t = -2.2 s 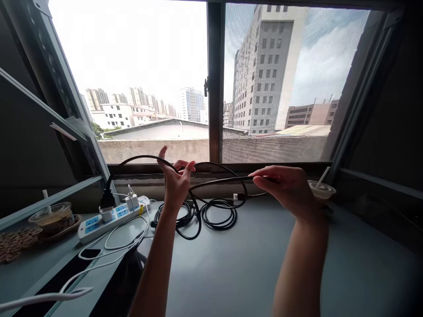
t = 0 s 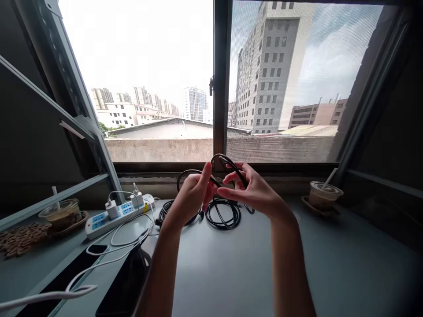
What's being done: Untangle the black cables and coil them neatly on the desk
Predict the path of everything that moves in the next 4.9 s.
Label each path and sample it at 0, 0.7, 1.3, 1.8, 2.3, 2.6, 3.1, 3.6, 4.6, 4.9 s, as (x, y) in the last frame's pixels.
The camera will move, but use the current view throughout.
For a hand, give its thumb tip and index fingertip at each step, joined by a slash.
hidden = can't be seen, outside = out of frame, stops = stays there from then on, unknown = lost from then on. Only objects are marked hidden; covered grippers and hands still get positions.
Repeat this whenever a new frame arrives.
black HDMI cable: (218, 180) (234, 199) (223, 164) (222, 197) (219, 202) (220, 193) (223, 198) (226, 209) (220, 190) (226, 186)
left hand: (214, 162)/(212, 193) (219, 182)/(219, 179) (194, 157)/(187, 187) (208, 176)/(205, 158) (186, 167)/(193, 161) (158, 159)/(166, 160) (166, 157)/(171, 165) (185, 165)/(186, 168) (161, 161)/(168, 159) (175, 164)/(173, 154)
right hand: (222, 192)/(227, 169) (234, 179)/(232, 173) (244, 156)/(252, 172) (241, 164)/(241, 174) (240, 166)/(237, 172) (264, 155)/(261, 159) (248, 172)/(263, 172) (224, 179)/(236, 177) (247, 160)/(272, 169) (249, 162)/(281, 170)

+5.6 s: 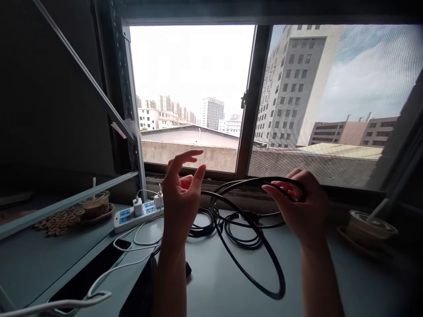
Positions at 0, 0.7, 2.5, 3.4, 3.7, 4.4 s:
black HDMI cable: (248, 216) (238, 212) (230, 201) (263, 204) (266, 205) (268, 199)
left hand: (209, 167)/(202, 154) (223, 195)/(226, 204) (207, 171)/(209, 181) (242, 163)/(231, 166) (257, 182)/(241, 163) (245, 182)/(241, 187)

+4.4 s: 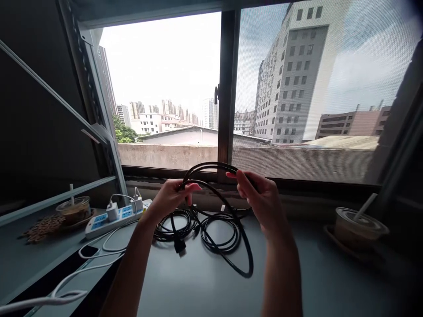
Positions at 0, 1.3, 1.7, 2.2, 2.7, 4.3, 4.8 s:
black HDMI cable: (217, 203) (222, 204) (203, 185) (196, 192) (221, 212) (201, 195) (194, 195)
left hand: (198, 184)/(198, 190) (162, 198)/(163, 210) (115, 159)/(121, 174) (102, 166)/(117, 182) unknown
right hand: (236, 176)/(227, 177) (267, 167)/(264, 170) (283, 173)/(282, 185) (338, 191)/(315, 183) (292, 174)/(284, 177) (255, 183)/(248, 181) unknown

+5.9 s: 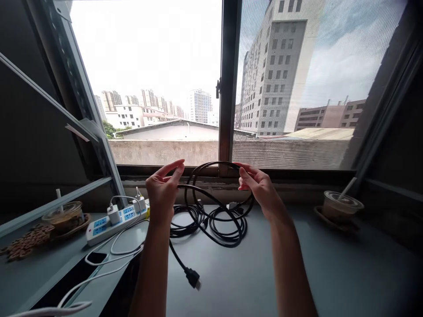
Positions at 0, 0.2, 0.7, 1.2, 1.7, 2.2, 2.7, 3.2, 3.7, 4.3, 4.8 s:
black HDMI cable: (215, 198) (221, 199) (225, 197) (239, 183) (234, 188) (234, 193) (239, 194) (233, 186) (236, 210) (232, 192) (229, 181)
left hand: (186, 165)/(181, 161) (177, 161)/(172, 159) (213, 171)/(200, 170) (218, 180)/(212, 197) (200, 166)/(196, 188) (201, 177)/(201, 190) (223, 182)/(216, 165) (213, 172)/(209, 186) (220, 172)/(237, 202) (217, 175)/(197, 191) (211, 172)/(197, 188)
right hand: (239, 169)/(233, 165) (242, 165)/(227, 165) (233, 178)/(232, 167) (260, 167)/(262, 157) (267, 157)/(239, 165) (243, 179)/(241, 167) (244, 175)/(244, 168) (253, 165)/(256, 164) (251, 169)/(248, 163) (251, 173)/(269, 196) (242, 177)/(245, 169)

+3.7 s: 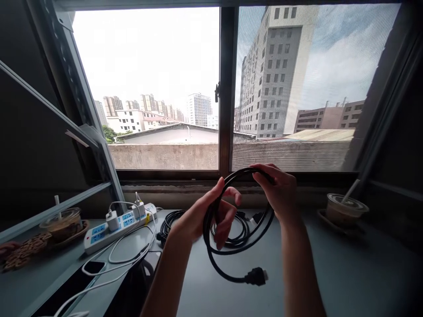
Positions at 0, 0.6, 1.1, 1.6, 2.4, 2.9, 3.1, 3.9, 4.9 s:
black HDMI cable: (238, 216) (233, 197) (230, 185) (245, 183) (245, 172) (235, 159) (239, 162) (228, 183) (226, 184)
left hand: (221, 177)/(239, 207) (218, 180)/(198, 197) (212, 176)/(197, 193) (228, 187)/(221, 199) (248, 213)/(265, 248) (223, 180)/(228, 188) (212, 176)/(216, 182) (208, 179)/(199, 197) (198, 172)/(204, 177)
right hand: (252, 173)/(249, 167) (253, 177)/(271, 201) (243, 181)/(247, 173) (263, 168)/(281, 190) (250, 178)/(268, 202) (248, 171)/(255, 187) (252, 168)/(253, 175) (241, 172)/(249, 156) (250, 168)/(249, 162)

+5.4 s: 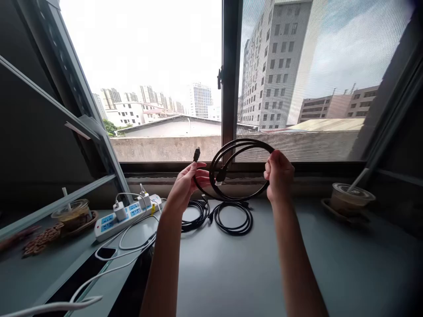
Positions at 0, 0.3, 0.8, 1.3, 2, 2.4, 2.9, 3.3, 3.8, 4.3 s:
black HDMI cable: (237, 170) (232, 182) (241, 188) (244, 192) (237, 193) (239, 198) (235, 205) (236, 203) (233, 200) (229, 196)
left hand: (199, 164)/(206, 165) (216, 175)/(221, 181) (215, 163)/(223, 191) (224, 172)/(230, 187) (222, 175)/(232, 190) (220, 165)/(223, 191) (217, 165)/(220, 192) (228, 179)/(219, 192) (226, 182)/(222, 190) unknown
right hand: (272, 150)/(271, 164) (258, 154)/(254, 163) (256, 158)/(250, 154) (251, 165)/(248, 154) (243, 167)/(237, 162) (240, 172)/(232, 165) (223, 180)/(223, 178) (234, 165)/(234, 168) (230, 179)/(231, 175) (236, 172)/(236, 171)

